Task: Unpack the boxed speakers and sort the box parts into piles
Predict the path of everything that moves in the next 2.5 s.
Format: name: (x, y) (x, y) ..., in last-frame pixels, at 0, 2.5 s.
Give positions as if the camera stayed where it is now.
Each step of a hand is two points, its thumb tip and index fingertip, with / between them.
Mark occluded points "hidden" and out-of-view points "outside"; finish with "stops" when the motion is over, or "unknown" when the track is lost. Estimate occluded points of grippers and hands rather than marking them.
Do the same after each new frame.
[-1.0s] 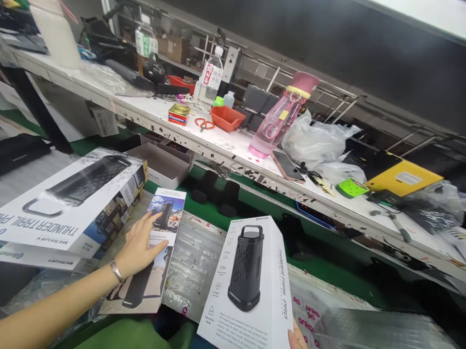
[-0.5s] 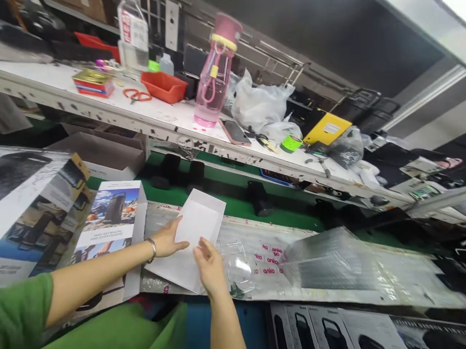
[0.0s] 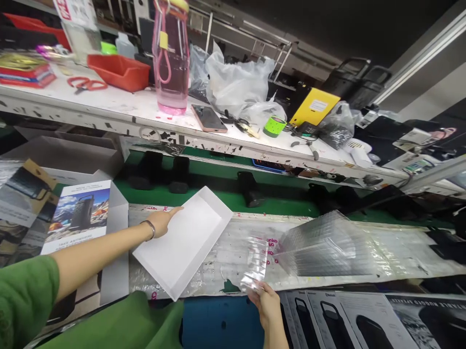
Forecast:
printed speaker box sleeve: (82, 242) (38, 229)
left hand: (168, 228)/(179, 208) (27, 272)/(8, 239)

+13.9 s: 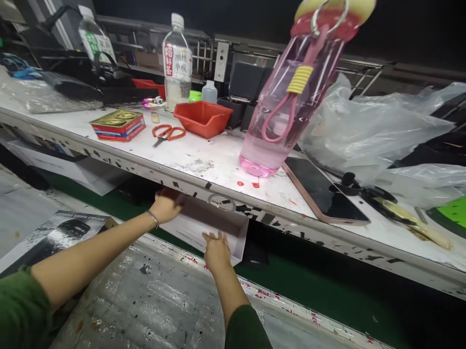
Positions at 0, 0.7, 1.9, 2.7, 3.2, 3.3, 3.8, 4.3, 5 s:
white inner speaker box: (204, 228) (186, 222) (186, 222) (186, 222) (186, 222) (186, 222) (186, 222) (186, 222) (181, 214)
left hand: (186, 207)/(184, 201) outside unknown

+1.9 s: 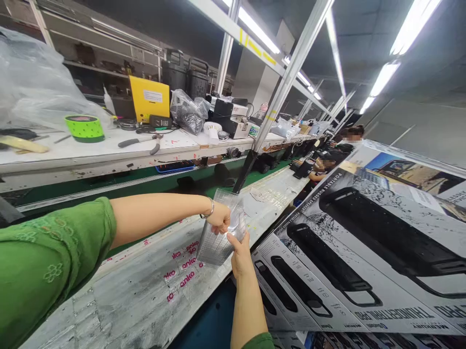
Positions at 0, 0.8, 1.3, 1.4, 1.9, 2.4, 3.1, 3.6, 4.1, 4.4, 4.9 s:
stack of clear plastic trays: (221, 233) (221, 233) (221, 237) (219, 238) (179, 236) hidden hidden hidden hidden hidden hidden
clear plastic tray: hidden hidden hidden (230, 215) (156, 258) outside hidden hidden hidden hidden hidden
left hand: (225, 231)/(219, 236) (188, 225)/(193, 223) (228, 235)/(224, 228) (224, 237)/(224, 236) (166, 236)/(160, 241) outside outside unknown
right hand: (229, 232)/(240, 224) (232, 238)/(241, 228) (230, 237)/(241, 229) (231, 238)/(241, 230) (217, 250)/(243, 217) outside outside outside unknown

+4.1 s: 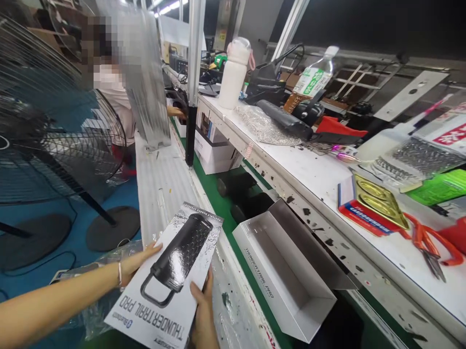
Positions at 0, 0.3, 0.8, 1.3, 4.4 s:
printed speaker box sleeve: (171, 271) (207, 292) (192, 314) outside (166, 259)
left hand: (162, 243)/(172, 263) (183, 256)/(181, 238) (194, 337)/(185, 293) outside outside/(198, 296)

